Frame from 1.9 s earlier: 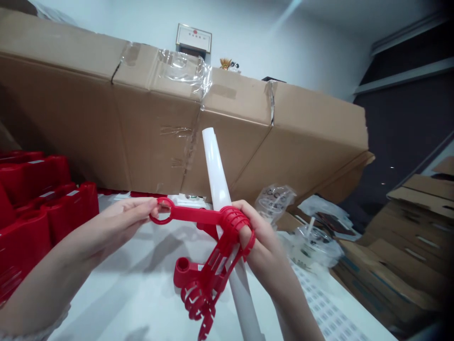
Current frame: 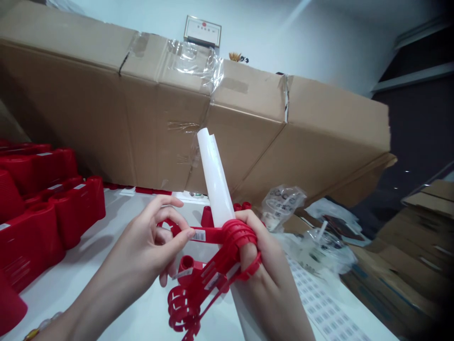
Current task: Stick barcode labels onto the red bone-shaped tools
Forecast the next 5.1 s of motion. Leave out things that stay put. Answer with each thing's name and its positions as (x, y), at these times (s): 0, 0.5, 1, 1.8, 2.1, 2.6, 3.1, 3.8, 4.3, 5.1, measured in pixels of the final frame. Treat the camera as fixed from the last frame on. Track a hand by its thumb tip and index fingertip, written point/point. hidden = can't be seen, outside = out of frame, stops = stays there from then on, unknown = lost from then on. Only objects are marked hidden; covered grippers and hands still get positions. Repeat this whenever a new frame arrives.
bunch of red bone-shaped tools: (211, 267) (210, 249) (221, 237) (222, 256) (217, 256) (207, 273) (206, 277) (200, 265) (202, 252) (212, 245)
strip of barcode labels: (224, 213) (233, 205) (241, 198) (235, 223) (235, 219) (215, 222) (212, 224) (212, 219) (219, 212) (229, 222)
small barcode label: (199, 235) (194, 226) (215, 213) (217, 250) hidden hidden hidden hidden hidden hidden
small barcode label: hidden hidden hidden hidden (158, 194) (188, 246) (187, 248) (189, 235) (191, 225) (206, 231)
left hand: (196, 223)/(183, 208) (204, 225)/(181, 207) (174, 193)/(172, 217) (180, 198)/(176, 217) (163, 192)/(152, 175) (190, 229)/(181, 202) (190, 231)/(182, 207) (185, 220)/(174, 202) (199, 223)/(182, 218) (179, 227)/(170, 219)

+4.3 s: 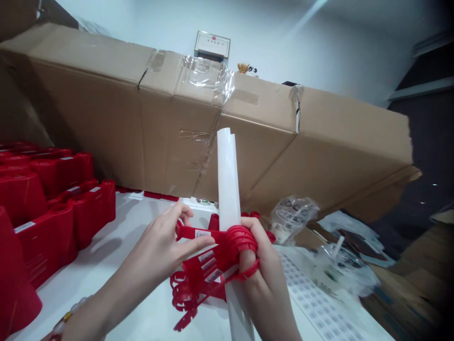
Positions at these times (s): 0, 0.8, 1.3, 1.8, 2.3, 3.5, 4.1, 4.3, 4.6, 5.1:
bunch of red bone-shaped tools: (214, 263) (224, 257) (196, 288) (238, 261) (234, 259) (187, 284) (219, 253) (220, 261) (218, 263) (214, 277)
strip of barcode labels: (231, 223) (241, 233) (196, 231) (190, 240) (253, 255) (200, 246) (245, 264) (241, 266) (244, 270) (239, 268)
small barcode label: (203, 235) (217, 241) (194, 280) (241, 245) (233, 245) (185, 278) (220, 240) (215, 248) (215, 250) (207, 263)
small barcode label: hidden hidden hidden hidden hidden hidden (179, 193) (181, 193) (184, 194) (205, 244)
small barcode label: hidden hidden hidden hidden hidden hidden (173, 177) (181, 185) (181, 184) (183, 193)
left hand: (210, 233)/(193, 227) (192, 236)/(182, 227) (198, 217)/(197, 215) (184, 228)/(203, 241) (199, 229)/(197, 245) (185, 199)/(176, 209) (188, 208)/(172, 190) (188, 210)/(179, 194) (184, 210)/(176, 195) (199, 229)/(181, 205)
right hand: (237, 230)/(228, 240) (244, 224)/(238, 227) (219, 247)/(207, 244) (253, 219)/(241, 214) (262, 222)/(257, 237) (213, 265)/(208, 267) (247, 225)/(239, 234) (247, 226)/(240, 242) (243, 232)/(238, 245) (241, 245)/(233, 255)

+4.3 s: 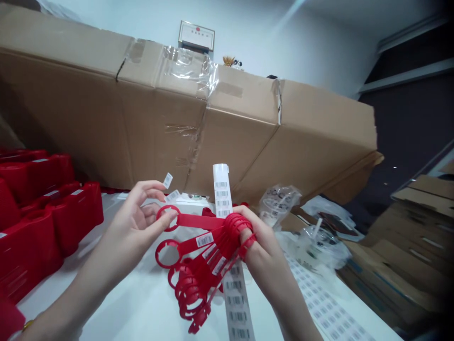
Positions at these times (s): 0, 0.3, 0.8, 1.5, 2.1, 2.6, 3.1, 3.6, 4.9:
bunch of red bone-shaped tools: (209, 251) (207, 254) (203, 267) (202, 270) (202, 270) (201, 272) (201, 265) (217, 249) (224, 224)
strip of barcode labels: (230, 254) (233, 257) (227, 256) (220, 250) (220, 249) (220, 249) (223, 243) (237, 250) (230, 243)
small barcode label: (204, 240) (204, 241) (197, 255) (193, 261) (193, 263) (193, 264) (196, 257) hidden hidden
small barcode label: (167, 188) (170, 189) (193, 237) (191, 244) (191, 243) (192, 242) (196, 236) (215, 239) hidden
small barcode label: (167, 180) (166, 179) (169, 188) (172, 192) (174, 194) (175, 195) (158, 183) hidden (195, 199)
left hand: (176, 205)/(166, 190) (171, 205)/(162, 191) (187, 223)/(168, 200) (189, 224)/(169, 205) (188, 225)/(173, 206) (188, 224)/(174, 207) (189, 223)/(162, 197) (206, 239)/(196, 224) (209, 233)/(194, 213)
right hand: (234, 216)/(228, 231) (230, 222)/(227, 235) (229, 234)/(221, 244) (226, 237)/(217, 250) (228, 243)/(218, 251) (230, 245)/(216, 251) (229, 235)/(220, 245) (239, 211)/(233, 220) (248, 206)/(246, 213)

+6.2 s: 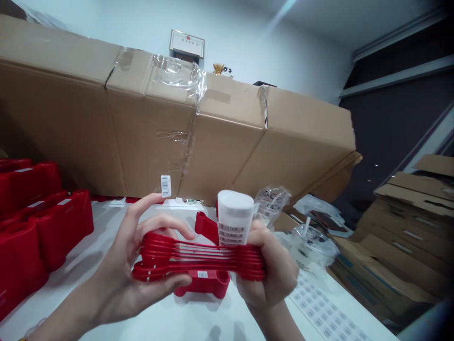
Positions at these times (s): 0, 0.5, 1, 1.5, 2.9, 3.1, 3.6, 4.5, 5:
bunch of red bone-shaped tools: (200, 259) (196, 272) (200, 270) (183, 237) (186, 276) (198, 267) stops
stack of red bone-shaped tools: (201, 283) (201, 283) (201, 283) (201, 283) (191, 285) (197, 279) stops
strip of barcode labels: (233, 224) (227, 244) (242, 240) (209, 261) (134, 308) (139, 311) (154, 321) (153, 323) (149, 319)
small barcode label: (166, 186) (173, 198) (168, 192) (161, 188) hidden hidden hidden hidden hidden
left hand: (190, 263)/(164, 197) (188, 262)/(170, 208) (188, 269)/(169, 203) (179, 233)/(161, 197) (179, 253)/(167, 245) (164, 242)/(160, 238) (134, 313)/(151, 308) (145, 302)/(134, 318) (139, 311)/(129, 300)
right hand: (243, 241)/(238, 256) (239, 256)/(231, 269) (243, 253)/(238, 263) (214, 239)/(210, 242) (193, 283)/(183, 282) (205, 272)/(198, 273) (207, 272)/(201, 275) (206, 272)/(202, 275) (206, 274)/(206, 278)

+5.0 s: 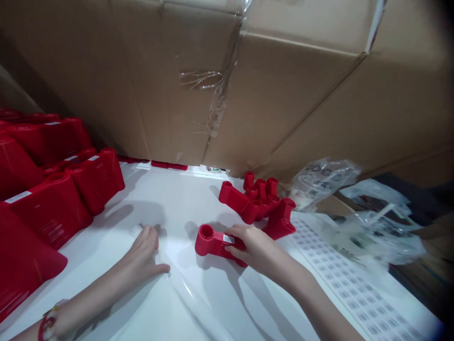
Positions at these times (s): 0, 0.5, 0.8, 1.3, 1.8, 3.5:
bunch of red bone-shaped tools: (225, 240) (225, 241) (232, 243) (234, 246) hidden (235, 228)
stack of red bone-shaped tools: (222, 250) (225, 254) (232, 256) (235, 260) hidden (184, 253)
thin rubber band: hidden hidden hidden (271, 259) (276, 245) (233, 227)
left hand: (166, 262)/(157, 252) (210, 240)/(215, 221) (224, 241)/(227, 225) (231, 244)/(229, 248) unknown
right hand: (233, 246)/(233, 249) (231, 251)/(229, 247) (266, 242)/(262, 240) (263, 247)/(265, 250) (270, 249)/(267, 229) (250, 241)/(247, 211)

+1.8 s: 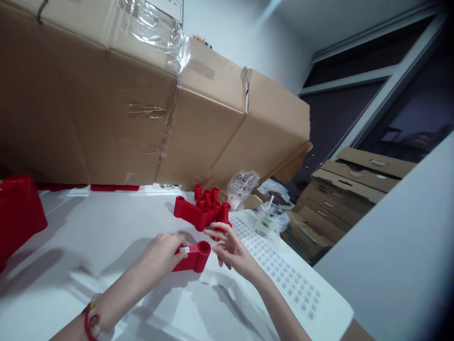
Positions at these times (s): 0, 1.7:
thin rubber band: (216, 239) (183, 233)
right hand: (214, 244)/(211, 228) (198, 241)/(195, 217)

